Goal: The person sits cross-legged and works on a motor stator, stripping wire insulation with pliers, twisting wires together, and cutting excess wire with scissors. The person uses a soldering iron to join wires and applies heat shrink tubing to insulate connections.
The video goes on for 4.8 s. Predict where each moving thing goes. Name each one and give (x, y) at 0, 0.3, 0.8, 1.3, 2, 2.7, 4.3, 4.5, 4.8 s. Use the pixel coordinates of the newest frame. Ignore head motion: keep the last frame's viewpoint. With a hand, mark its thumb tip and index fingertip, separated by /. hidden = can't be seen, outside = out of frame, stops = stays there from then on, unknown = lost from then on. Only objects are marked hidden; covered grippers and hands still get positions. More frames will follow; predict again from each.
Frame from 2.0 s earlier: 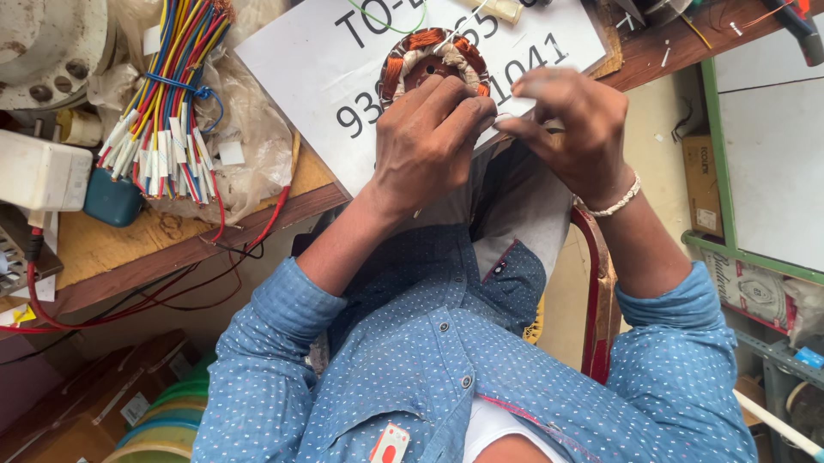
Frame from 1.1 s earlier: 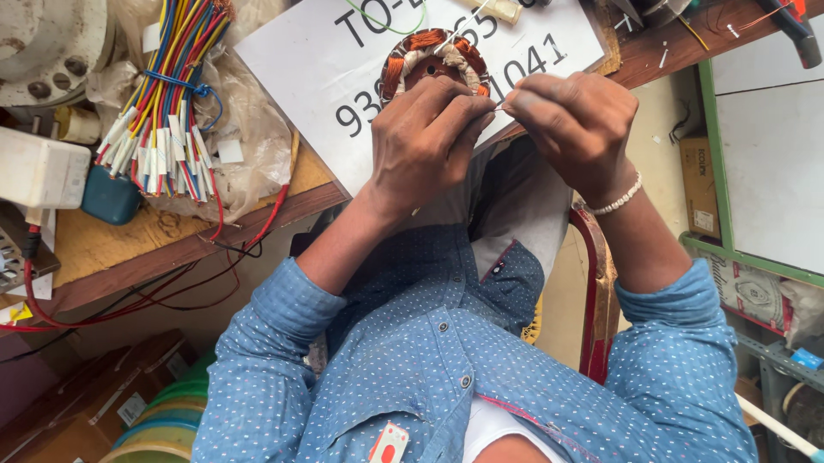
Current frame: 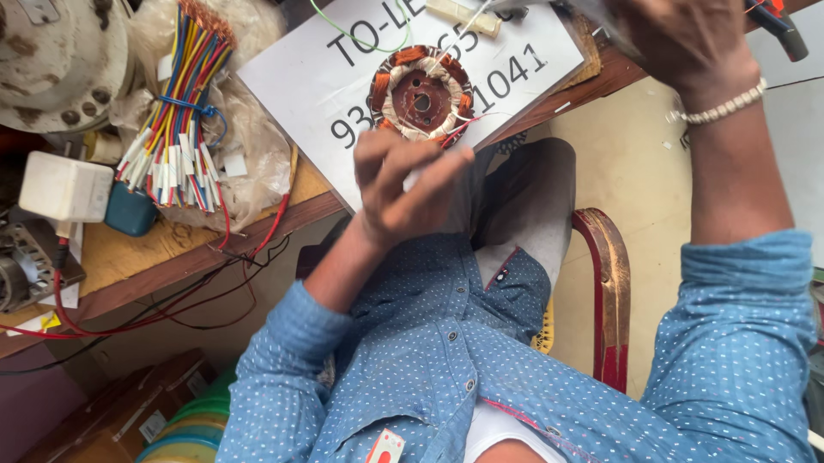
copper-wound motor stator: (421, 98) (421, 98) (421, 98) (422, 84) (434, 79) (424, 86) (426, 116) (431, 128) (399, 115)
metal scissors: (603, 18) (649, 174) (461, 220) (494, 205) (465, 151) (462, 149) hidden hidden hidden
red lead wire with white sleeve: (461, 127) (461, 127) (461, 127) (461, 127) (461, 127) (461, 127) (461, 127) (462, 146) (454, 162)
left hand: (462, 154)/(470, 150) (489, 245)/(495, 197) (474, 227)/(476, 217) (471, 142)/(467, 109) (470, 124)/(472, 110) (462, 131)/(465, 117) (433, 168)/(434, 76) (448, 163)/(421, 102) (465, 256)/(444, 216)
right hand: (629, 5)/(628, 3) (677, 159)/(672, 158) (487, 233)/(495, 222) (472, 273)/(468, 239) (442, 227)/(459, 169) (441, 223)/(461, 166) (524, 143)/(520, 142) (448, 208)/(454, 192) (468, 227)/(455, 212)

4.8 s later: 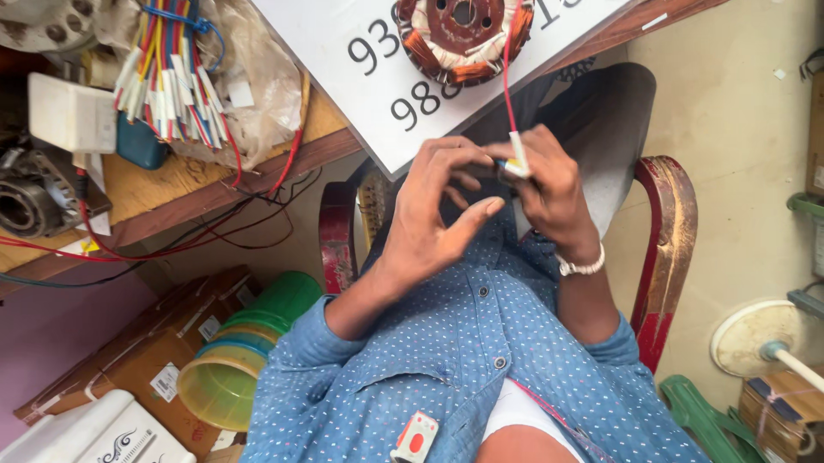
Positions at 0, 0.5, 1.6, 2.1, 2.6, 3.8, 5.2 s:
red lead wire with white sleeve: (507, 80) (474, 62) outside stops
yellow lead wire with white sleeve: (515, 165) (486, 169) (494, 161) (488, 131) (503, 126) (516, 152) (411, 60)
left hand: (502, 202)/(484, 148) (478, 176)/(480, 163) (407, 192)/(409, 160) (334, 121)/(327, 111) (308, 106)/(299, 96) (457, 150)/(477, 125) (453, 65)/(420, 38)
right hand: (512, 168)/(499, 147) (514, 179)/(581, 112) (534, 186)/(533, 174) (525, 160)/(522, 148) (539, 154)/(537, 142) (555, 163)/(560, 152) (459, 61)/outside

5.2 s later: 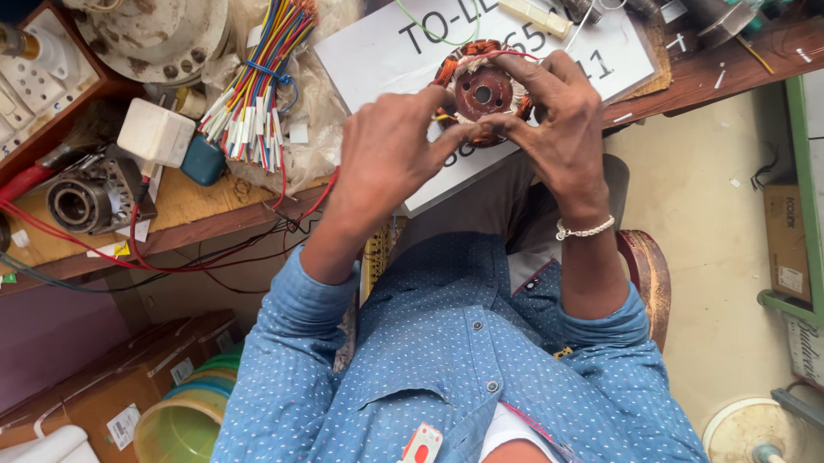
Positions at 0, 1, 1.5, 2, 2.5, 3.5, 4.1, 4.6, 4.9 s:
copper-wound motor stator: (483, 94) (479, 86) (475, 78) (474, 79) (490, 87) (479, 66) stops
yellow lead wire with white sleeve: (444, 117) (448, 119) (497, 132) (491, 128) (471, 78) hidden (491, 120) hidden hidden
left hand: (475, 123)/(452, 104) (486, 108)/(483, 97) (516, 118)/(522, 103) (519, 118)/(513, 107) (487, 108)/(484, 62) (530, 111)/(537, 99) (537, 120)/(539, 103) stops
right hand: (478, 124)/(501, 55) (547, 98)/(548, 98) (539, 104)/(545, 109) (542, 127)/(531, 116) (533, 111)/(545, 107) (554, 118)/(567, 120) (557, 115)/(569, 119) (561, 110)/(572, 117) (547, 82)/(555, 86)

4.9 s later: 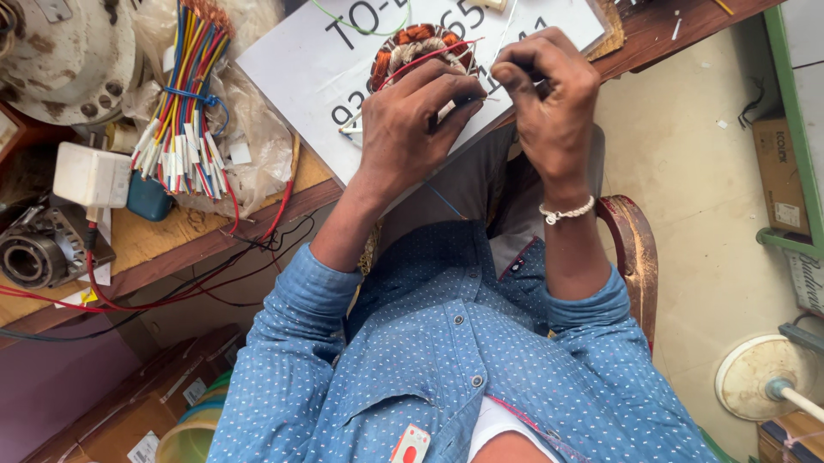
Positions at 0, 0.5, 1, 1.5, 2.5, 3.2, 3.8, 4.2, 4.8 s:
copper-wound motor stator: (424, 59) (415, 59) (419, 57) (423, 58) (425, 60) (436, 55) stops
left hand: (481, 106)/(477, 91) (473, 97)/(468, 82) (475, 98)/(471, 81) (474, 95)/(468, 79) (474, 101)/(472, 86) (487, 87)/(478, 75) (491, 95)/(480, 88) stops
right hand: (488, 66)/(500, 66) (487, 62)/(506, 58) (484, 57)/(497, 49) (475, 73)/(487, 66) (479, 112)/(494, 104) (522, 103)/(521, 80) (497, 78)/(494, 78) (512, 72)/(500, 70) (503, 83)/(494, 73)

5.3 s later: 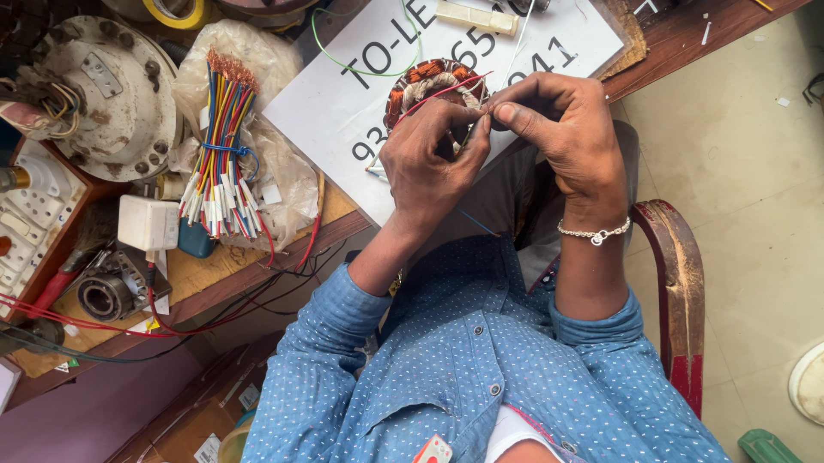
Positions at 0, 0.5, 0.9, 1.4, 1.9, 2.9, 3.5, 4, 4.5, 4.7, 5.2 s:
copper-wound motor stator: (435, 94) (436, 95) (433, 97) (434, 92) (430, 94) (420, 103) stops
left hand: (487, 123)/(472, 121) (488, 125)/(473, 123) (483, 123)/(469, 122) (483, 118)/(474, 112) (477, 122)/(470, 109) (471, 129)/(462, 116) (470, 134)/(461, 119) stops
right hand: (501, 114)/(499, 105) (499, 111)/(494, 102) (498, 123)/(492, 115) (496, 106)/(502, 101) (485, 113)/(494, 106) (473, 126)/(490, 121) (485, 132)/(487, 128) (483, 134)/(497, 120) (504, 127)/(502, 127) (490, 136)/(496, 126) (498, 160)/(514, 115)

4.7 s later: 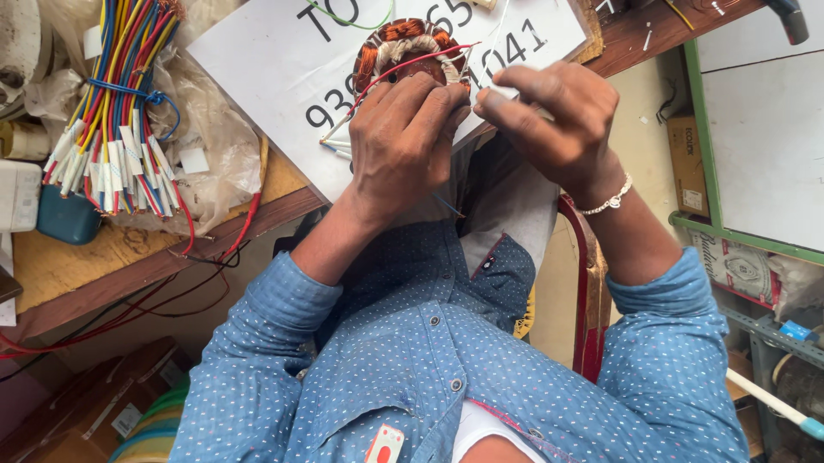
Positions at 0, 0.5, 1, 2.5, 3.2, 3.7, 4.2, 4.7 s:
copper-wound motor stator: (409, 64) (406, 65) (403, 64) (453, 78) (483, 68) (481, 57) (489, 57) (467, 55)
blue lead wire with white sleeve: (448, 206) (448, 206) (448, 206) (448, 190) (473, 164) (432, 201) stops
left hand: (461, 108)/(461, 91) (456, 109)/(458, 91) (452, 107)/(454, 91) (428, 154)/(485, 118) (467, 136)/(481, 123) (475, 116)/(490, 89) (497, 99)/(508, 87) (466, 78)/(464, 78)
right hand: (477, 108)/(488, 98) (484, 135)/(505, 87) (483, 110)/(473, 98) (476, 213)/(472, 182) (497, 180)/(501, 176) (455, 225)/(460, 213) stops

